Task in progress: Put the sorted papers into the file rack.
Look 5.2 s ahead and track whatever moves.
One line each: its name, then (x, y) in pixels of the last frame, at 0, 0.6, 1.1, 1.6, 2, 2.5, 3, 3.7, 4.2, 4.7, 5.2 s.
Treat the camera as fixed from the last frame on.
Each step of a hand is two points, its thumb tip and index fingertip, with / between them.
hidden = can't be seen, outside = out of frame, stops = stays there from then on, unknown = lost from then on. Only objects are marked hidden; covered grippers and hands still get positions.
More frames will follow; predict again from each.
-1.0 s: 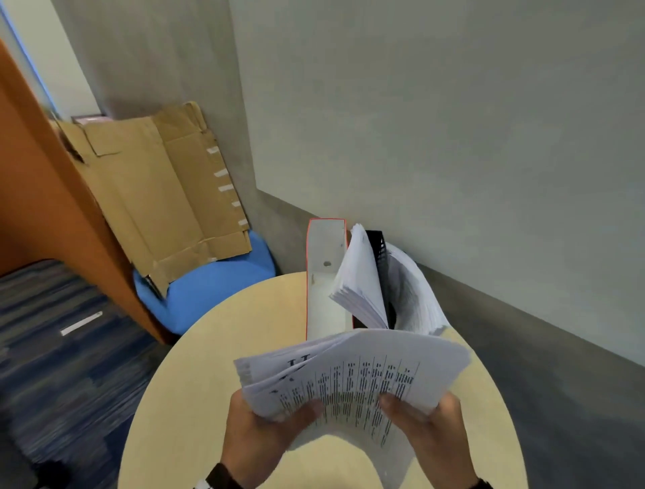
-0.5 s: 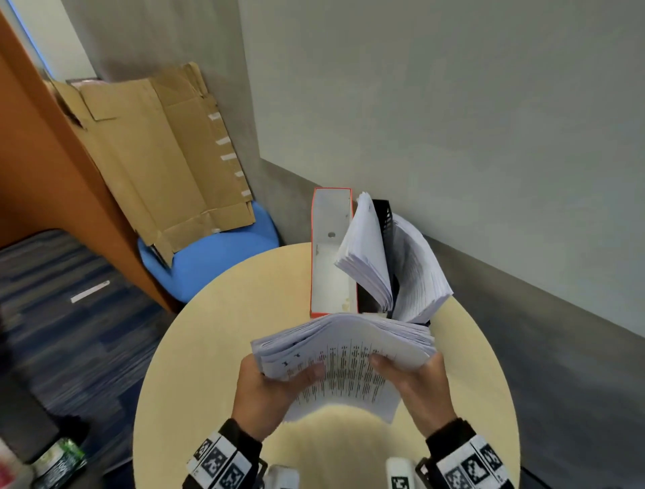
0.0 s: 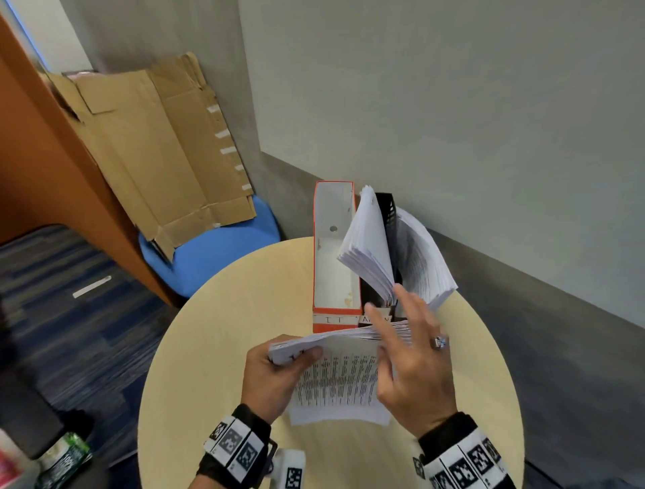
stack of printed papers marked IT: (341, 375) (337, 372) (355, 366) (352, 373) (352, 391) (353, 388) (350, 384) (347, 383) (363, 348) (352, 384) (339, 377)
left hand: (319, 356)/(314, 349) (322, 349)/(304, 326) (274, 366)/(265, 355) (294, 385)/(281, 368) (283, 357)/(285, 375) (277, 353)/(267, 380) (303, 346)/(278, 335) (328, 359)/(317, 370) (337, 343)/(335, 336) (327, 385)/(321, 364) (315, 374)/(312, 370)
right hand: (382, 353)/(374, 304) (371, 342)/(370, 337) (424, 350)/(437, 341) (405, 388)/(413, 371) (409, 402)/(415, 388) (381, 403)/(367, 341) (409, 392)/(405, 385) (433, 345)/(438, 340) (386, 352)/(392, 333) (368, 395)/(376, 376) (363, 387)/(364, 373)

